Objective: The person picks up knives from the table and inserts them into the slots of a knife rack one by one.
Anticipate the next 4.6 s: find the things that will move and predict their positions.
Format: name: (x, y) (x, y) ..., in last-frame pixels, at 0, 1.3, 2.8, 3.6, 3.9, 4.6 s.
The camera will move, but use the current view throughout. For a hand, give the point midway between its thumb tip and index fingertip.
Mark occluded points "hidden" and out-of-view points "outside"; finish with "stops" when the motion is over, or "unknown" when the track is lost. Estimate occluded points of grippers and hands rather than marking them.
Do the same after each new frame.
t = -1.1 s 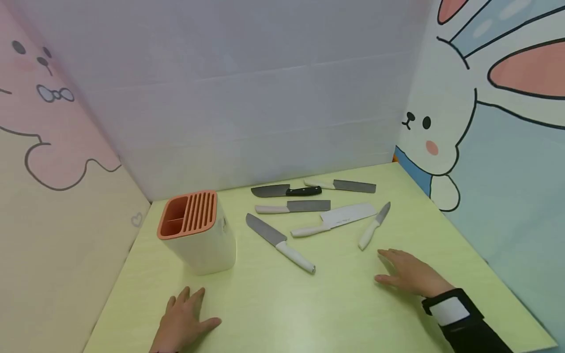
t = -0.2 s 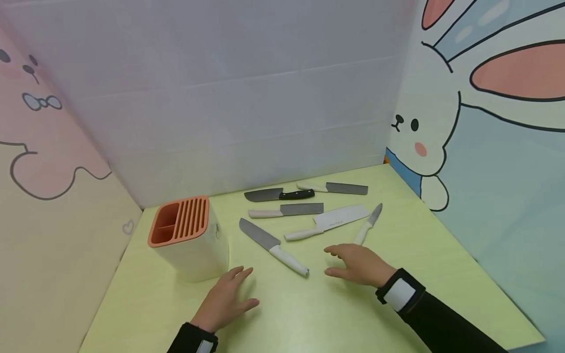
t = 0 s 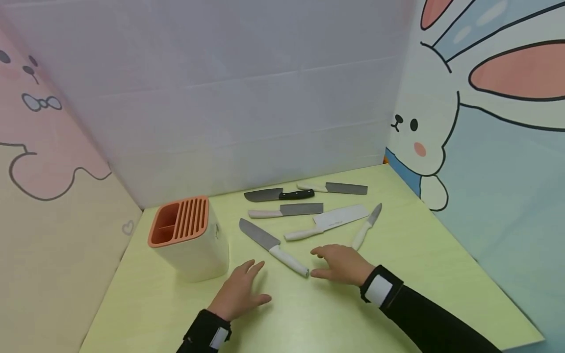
left hand: (266, 281) (274, 285) (280, 251) (273, 247) (268, 249) (278, 248)
right hand: (311, 264) (300, 280) (293, 264) (300, 251) (309, 241) (307, 237)

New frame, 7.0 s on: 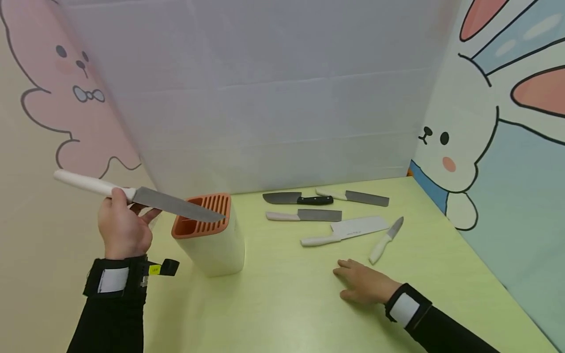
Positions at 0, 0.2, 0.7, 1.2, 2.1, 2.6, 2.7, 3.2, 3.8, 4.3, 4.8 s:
large white-handled santoku knife: (139, 195) (125, 186) (131, 173) (152, 173) (189, 189) (197, 198) (198, 199) (204, 196) (211, 196) stops
left hand: (123, 187) (112, 178) (119, 163) (143, 164) (190, 184) (198, 196) (199, 198) (205, 198) (212, 198) (213, 197) (215, 213)

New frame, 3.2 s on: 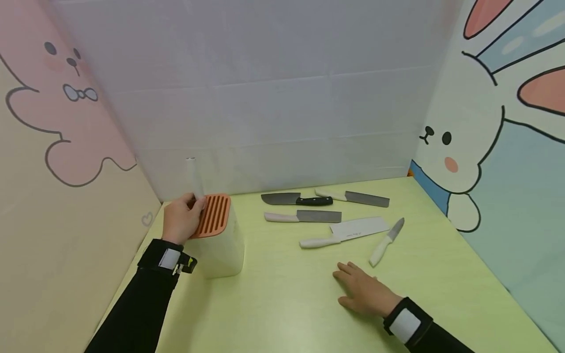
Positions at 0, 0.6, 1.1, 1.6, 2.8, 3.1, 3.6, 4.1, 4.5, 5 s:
white-handled cleaver with wide bright blade: (345, 230) (345, 230) (345, 230) (345, 230) (345, 230) (345, 230) (343, 229) (338, 238) (324, 254) (321, 254)
left hand: (202, 200) (208, 200) (209, 200) (211, 216) (230, 228) stops

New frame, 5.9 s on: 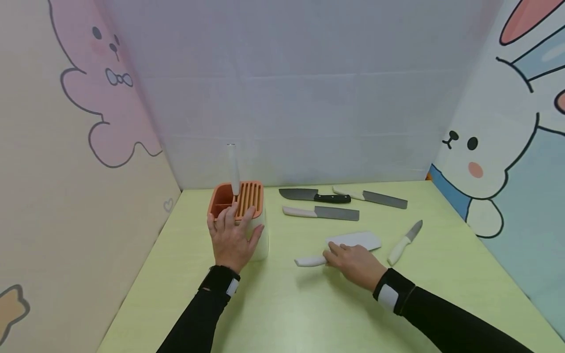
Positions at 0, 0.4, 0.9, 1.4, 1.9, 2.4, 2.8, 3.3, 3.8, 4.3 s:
white-handled cleaver with wide bright blade: (342, 244) (342, 223) (354, 198) (355, 187) (339, 167) (313, 162) (299, 167) (292, 168) (283, 163) (264, 154)
right hand: (326, 261) (331, 234) (354, 190) (369, 166) (361, 151) (333, 150) (319, 156) (310, 157) (295, 150) (268, 141)

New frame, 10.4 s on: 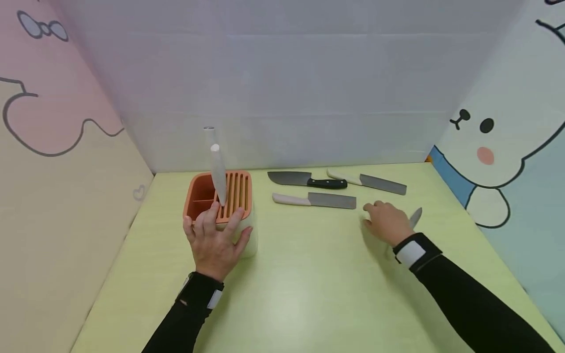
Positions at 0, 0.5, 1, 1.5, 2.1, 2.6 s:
small white-handled paring knife: (413, 221) (406, 235) (395, 236) (365, 236) (337, 235) (330, 234)
right hand: (365, 216) (397, 234) (380, 233) (350, 233) (327, 233) (324, 230)

